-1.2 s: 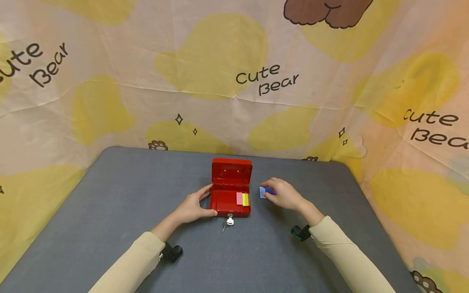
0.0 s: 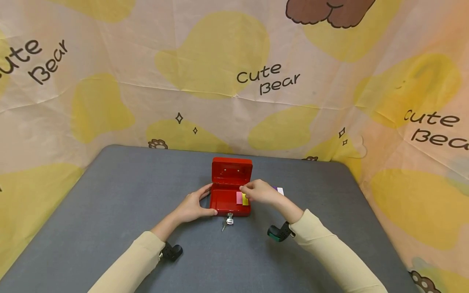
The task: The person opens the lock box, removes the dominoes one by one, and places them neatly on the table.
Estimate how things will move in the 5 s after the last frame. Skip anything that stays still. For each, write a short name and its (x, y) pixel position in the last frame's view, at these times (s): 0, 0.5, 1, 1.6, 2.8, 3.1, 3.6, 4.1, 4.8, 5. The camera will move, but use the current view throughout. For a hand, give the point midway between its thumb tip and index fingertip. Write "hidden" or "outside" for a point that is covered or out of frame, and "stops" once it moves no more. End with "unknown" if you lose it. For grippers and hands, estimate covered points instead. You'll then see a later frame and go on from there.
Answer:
pink domino: (240, 198) (240, 198) (240, 198) (230, 199) (223, 197) stops
yellow domino: (245, 199) (245, 199) (241, 201) (235, 203) (228, 202) (224, 202) stops
right hand: (238, 190) (231, 193) (228, 197) (224, 196) (219, 196) (216, 197) (218, 192) (218, 192) (216, 195) (215, 195)

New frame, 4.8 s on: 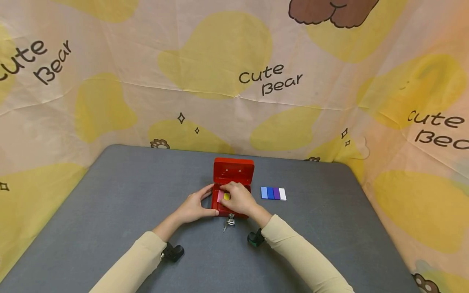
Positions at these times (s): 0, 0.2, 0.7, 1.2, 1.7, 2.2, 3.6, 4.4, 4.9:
pink domino: (221, 196) (221, 196) (219, 197) (220, 198) (220, 198) (221, 198) (227, 195) (243, 192) (257, 191)
right hand: (217, 195) (217, 195) (217, 197) (216, 198) (217, 198) (217, 199) (222, 195) (239, 193) (253, 192)

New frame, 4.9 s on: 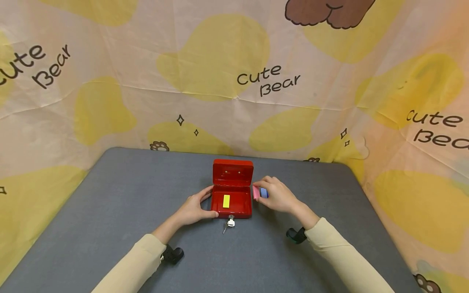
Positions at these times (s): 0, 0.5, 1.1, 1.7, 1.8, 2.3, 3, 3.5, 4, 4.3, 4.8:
pink domino: (256, 192) (269, 191) (280, 192) (287, 193) stops
right hand: (252, 193) (265, 191) (277, 192) (284, 192) (285, 193) (285, 195) (285, 195) (284, 195) (285, 190) (283, 188) (274, 186)

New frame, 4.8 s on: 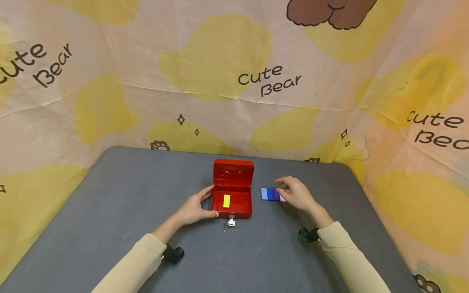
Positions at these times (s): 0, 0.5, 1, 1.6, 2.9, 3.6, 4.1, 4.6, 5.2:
right hand: (274, 187) (257, 191) (245, 194) (235, 193) (224, 200) stops

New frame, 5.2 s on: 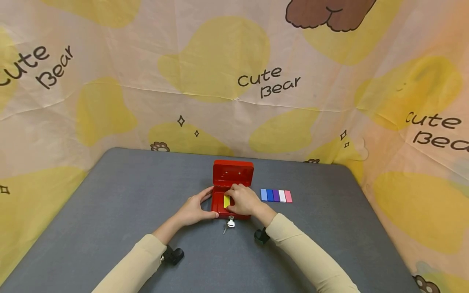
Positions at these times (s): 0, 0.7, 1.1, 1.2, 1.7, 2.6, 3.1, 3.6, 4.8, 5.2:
yellow domino: (227, 201) (228, 199) (230, 198) (231, 198) (240, 194) (261, 187) (277, 185) (289, 188) (295, 195) (295, 196)
right hand: (223, 202) (224, 201) (226, 199) (226, 199) (236, 195) (258, 188) (274, 186) (286, 188) (292, 195) (292, 197)

